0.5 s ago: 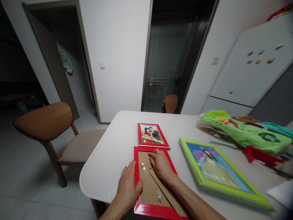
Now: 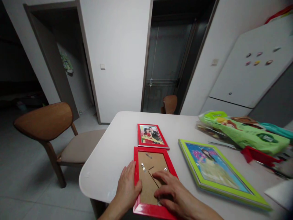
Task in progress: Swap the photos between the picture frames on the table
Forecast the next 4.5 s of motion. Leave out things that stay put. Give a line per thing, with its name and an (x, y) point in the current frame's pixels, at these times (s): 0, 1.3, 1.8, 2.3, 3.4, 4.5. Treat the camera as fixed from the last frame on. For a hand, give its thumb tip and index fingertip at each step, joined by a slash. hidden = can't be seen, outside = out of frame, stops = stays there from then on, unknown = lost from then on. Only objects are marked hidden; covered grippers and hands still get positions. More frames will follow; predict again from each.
large red picture frame: (155, 178) (158, 181) (161, 183) (163, 182) (161, 181) (161, 181)
large brown backing board: (154, 177) (123, 177) (120, 176) (114, 176) stops
purple family photo with cream back: hidden (156, 179) (159, 181) (158, 169) (137, 174) (166, 179)
left hand: (138, 180)/(136, 162) (115, 163)/(117, 168) (118, 169)/(116, 157) (170, 201)/(173, 176) (128, 197)/(131, 175) (149, 197)/(148, 174)
right hand: (164, 202)/(155, 198) (169, 180)/(165, 171) (177, 174)/(176, 158) (174, 168)/(178, 154) (156, 171)/(154, 161) (174, 165)/(167, 158)

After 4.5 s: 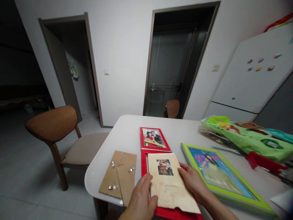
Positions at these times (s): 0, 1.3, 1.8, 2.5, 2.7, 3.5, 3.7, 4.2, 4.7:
large brown backing board: (120, 175) (120, 173) (145, 175) (161, 177) stops
left hand: (153, 198)/(151, 175) (108, 200)/(112, 179) (140, 200)/(137, 177) (161, 207)/(156, 188) outside/(159, 191) outside/(158, 195) outside/(158, 199) outside/(157, 194) outside/(157, 196)
right hand: (176, 168)/(170, 161) (119, 204)/(119, 178) (161, 199)/(151, 177) (176, 199)/(169, 188) (175, 180)/(169, 174) (167, 201)/(160, 199) (170, 211)/(159, 199) (150, 173)/(148, 178) (151, 174)/(145, 174)

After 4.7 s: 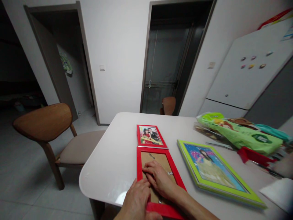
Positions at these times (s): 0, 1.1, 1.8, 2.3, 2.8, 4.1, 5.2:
large red picture frame: (159, 178) (161, 171) (212, 158) (213, 163) (214, 166) stops
purple family photo with cream back: hidden hidden (212, 156) (212, 161) (214, 164) stops
small red picture frame: (151, 136) (151, 136) (151, 136) (151, 136) (152, 141) (150, 172) (154, 175)
left hand: outside/(153, 194) (167, 209)/(164, 193) (211, 178)/(199, 163) (200, 174)/(190, 166) (156, 164)/(154, 153) (134, 188)/(131, 172) (149, 212)/(146, 190)
right hand: (147, 172)/(142, 172) (183, 167)/(177, 164) (227, 158)/(219, 152) (231, 161)/(227, 158) (181, 175)/(175, 163) (157, 181)/(153, 171) (144, 169)/(142, 167)

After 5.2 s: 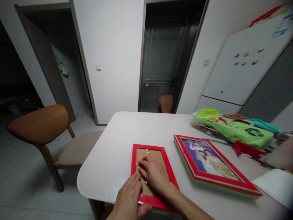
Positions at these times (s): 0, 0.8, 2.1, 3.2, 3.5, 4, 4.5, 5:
small brown backing board: (152, 170) (151, 171) (149, 171) (120, 173) (108, 172) stops
couple photo with white back: hidden hidden hidden (155, 170) (150, 164) (130, 167) (131, 168) (130, 160)
left hand: (147, 209)/(144, 187) (146, 206)/(144, 183) (145, 196)/(141, 174) (122, 169)/(119, 156) (170, 195)/(169, 168) (115, 174)/(114, 162) (117, 177)/(118, 164) (132, 181)/(137, 162)
right hand: (142, 167)/(140, 166) (164, 164)/(160, 166) (158, 176)/(154, 164) (170, 165)/(168, 152) (165, 163)/(167, 147) (171, 166)/(169, 155) (165, 167)/(163, 157) (137, 155)/(133, 151)

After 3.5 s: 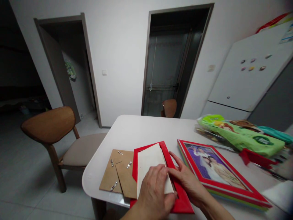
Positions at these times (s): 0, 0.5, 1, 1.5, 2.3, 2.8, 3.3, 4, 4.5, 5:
small brown backing board: (119, 172) (119, 172) (119, 172) (119, 172) (119, 172) (119, 172) (117, 171) (125, 169) (153, 169) (152, 168)
couple photo with white back: (152, 166) (133, 168) (134, 170) (133, 161) (159, 172) (156, 171) (155, 171) (157, 165) hidden hidden
left hand: (172, 197)/(171, 171) (118, 174)/(117, 163) (120, 178)/(121, 165) (134, 183)/(140, 164) (146, 185)/(146, 169) (151, 195)/(151, 176) (124, 197)/(123, 171) (129, 196)/(129, 174) (152, 193)/(152, 179) (156, 210)/(150, 184)
right hand: (167, 166)/(170, 151) (173, 171)/(172, 160) (167, 171)/(165, 161) (140, 157)/(136, 153) (168, 163)/(161, 156) (164, 163)/(162, 159) (145, 172)/(144, 164) (147, 189)/(138, 169) (169, 188)/(161, 178) (164, 172)/(159, 165)

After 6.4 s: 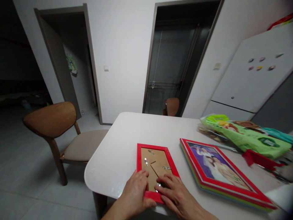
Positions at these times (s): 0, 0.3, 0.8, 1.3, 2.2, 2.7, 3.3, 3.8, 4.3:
large red picture frame: (219, 167) (219, 167) (219, 167) (219, 167) (219, 167) (219, 167) (213, 183) (156, 147) (154, 146)
small red picture frame: (157, 171) (158, 172) (157, 172) (158, 172) (156, 162) (208, 152) (227, 159) (166, 134) (167, 133)
small brown backing board: (156, 169) (157, 170) (156, 170) (157, 170) (156, 161) hidden hidden hidden hidden
couple photo with white back: hidden hidden hidden hidden hidden (208, 149) (227, 158) (166, 133) (167, 131)
lime green picture frame: (226, 196) (226, 196) (226, 196) (226, 196) (226, 196) (226, 196) (205, 188) (151, 151) (152, 150)
left hand: (155, 209)/(150, 188) (154, 211)/(150, 190) (153, 210)/(150, 190) (154, 210)/(151, 189) (152, 186)/(145, 179) (192, 154)/(176, 142) (211, 164)/(202, 159) (154, 138)/(158, 139) (154, 130)/(145, 123)
right hand: (161, 195)/(154, 191) (157, 188)/(155, 190) (152, 170)/(147, 170) (147, 161)/(144, 163) (180, 152)/(173, 151) (227, 154)/(213, 149) (256, 163)/(242, 168) unknown

